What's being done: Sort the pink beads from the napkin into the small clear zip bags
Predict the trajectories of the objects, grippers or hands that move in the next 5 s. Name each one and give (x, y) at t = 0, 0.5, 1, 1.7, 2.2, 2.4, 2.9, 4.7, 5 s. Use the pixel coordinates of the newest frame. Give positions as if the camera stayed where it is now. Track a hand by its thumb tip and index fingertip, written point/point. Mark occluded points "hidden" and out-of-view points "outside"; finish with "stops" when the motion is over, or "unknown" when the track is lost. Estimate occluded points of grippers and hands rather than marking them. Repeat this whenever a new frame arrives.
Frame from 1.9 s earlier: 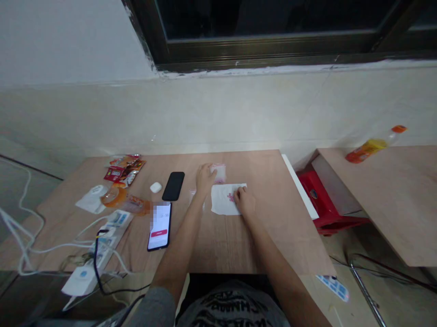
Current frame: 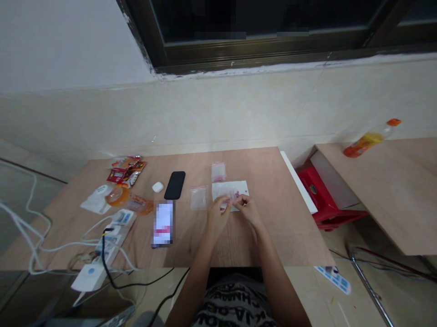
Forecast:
small clear zip bag: (228, 200) (230, 201) (229, 202) (227, 203) (226, 201) (223, 202) (224, 205) (198, 197) (199, 194)
left hand: (231, 202)/(231, 200) (229, 201)/(230, 202) (224, 202)/(228, 204) (224, 201)/(226, 204) (223, 204)/(224, 200) (220, 203)/(219, 197) (222, 207)/(221, 200) (205, 210)/(200, 202) (211, 203)/(210, 198)
right hand: (231, 201)/(235, 206) (229, 206)/(230, 210) (232, 200)/(234, 206) (227, 203)/(225, 201) (229, 198)/(232, 205) (228, 197)/(225, 201) (227, 199)/(226, 204) (233, 190)/(235, 194) (233, 190)/(235, 193)

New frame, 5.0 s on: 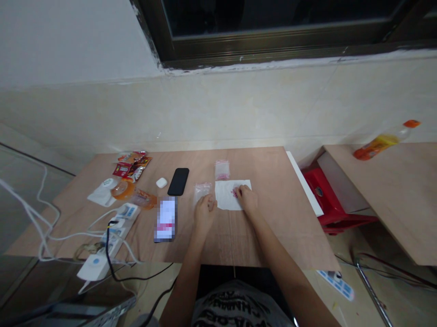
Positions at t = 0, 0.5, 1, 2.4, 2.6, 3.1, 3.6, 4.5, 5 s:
small clear zip bag: (223, 170) (223, 170) (223, 170) (223, 170) (223, 170) (222, 170) (231, 193) (234, 200) (235, 199)
left hand: (215, 201)/(214, 195) (228, 191)/(225, 180) (227, 189)/(225, 181) (227, 189)/(225, 182) (227, 189)/(224, 182) (224, 182)/(224, 177) (223, 194)/(220, 192) (234, 204)/(232, 201) (234, 204)/(236, 207)

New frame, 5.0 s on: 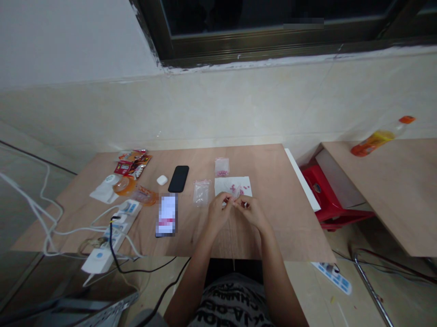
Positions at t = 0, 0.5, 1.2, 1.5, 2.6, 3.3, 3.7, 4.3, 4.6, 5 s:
small clear zip bag: (234, 194) (237, 193) (235, 192) (236, 192) (230, 193) (208, 186) (198, 189) (201, 191) stops
left hand: (233, 198)/(235, 202) (235, 198)/(237, 201) (220, 190)/(227, 190) (225, 192)/(226, 190) (226, 193)/(226, 194) (211, 189)/(210, 190) (191, 192)/(191, 194) (200, 200)/(198, 200) (206, 202)/(196, 197) (205, 199)/(202, 200)
right hand: (233, 203)/(236, 210) (242, 192)/(243, 193) (247, 194)/(244, 193) (251, 189)/(245, 193) (240, 190)/(239, 196) (244, 186)/(242, 198) unknown

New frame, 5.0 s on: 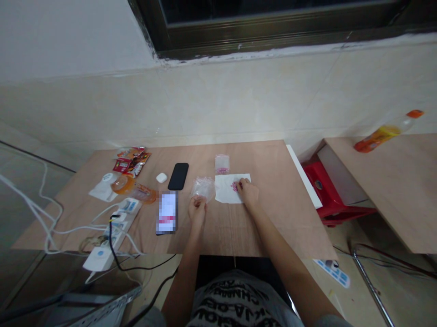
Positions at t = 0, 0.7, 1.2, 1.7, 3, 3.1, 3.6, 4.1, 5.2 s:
small clear zip bag: (222, 164) (222, 164) (222, 164) (222, 164) (225, 169) (227, 174) (228, 187) (232, 188) (234, 191)
left hand: (206, 197)/(202, 197) (199, 197)/(195, 199) (201, 198)/(191, 196) unknown
right hand: (237, 183)/(241, 185) (238, 182)/(241, 183) (245, 178)/(246, 179) (243, 178)/(242, 181) (242, 179)/(241, 184) (242, 180)/(240, 186) (242, 189)/(241, 196) (235, 195)/(236, 200) (240, 192)/(241, 192)

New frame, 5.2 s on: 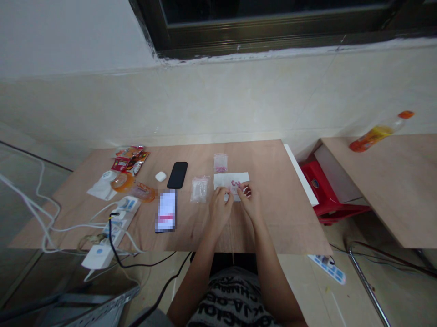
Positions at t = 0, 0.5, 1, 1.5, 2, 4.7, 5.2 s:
left hand: (231, 194)/(232, 196) (226, 191)/(222, 190) (224, 189)/(218, 187) (225, 190)/(219, 186) (236, 200)/(222, 179) (234, 204)/(235, 185) (233, 201)/(227, 186)

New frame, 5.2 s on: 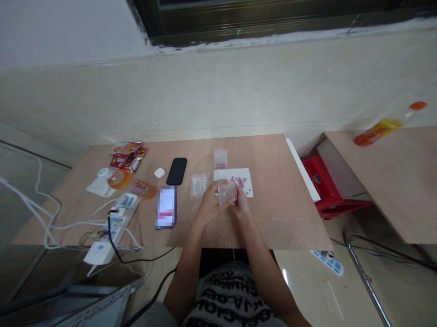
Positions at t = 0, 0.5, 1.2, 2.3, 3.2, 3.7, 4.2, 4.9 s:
small clear zip bag: (227, 192) (217, 186) (199, 184) stops
left hand: (233, 198)/(227, 183) (220, 186)/(214, 179) (201, 183)/(196, 177) (201, 189)/(186, 182) (209, 182)/(198, 172) (206, 181)/(201, 172) (211, 175)/(206, 165) (225, 173)/(224, 166)
right hand: (233, 182)/(230, 187) (225, 181)/(224, 189) (233, 172)/(235, 181) (231, 176)/(233, 177) (240, 170)/(240, 175) (248, 193)/(248, 190) (247, 192)/(246, 191) (243, 184)/(242, 183)

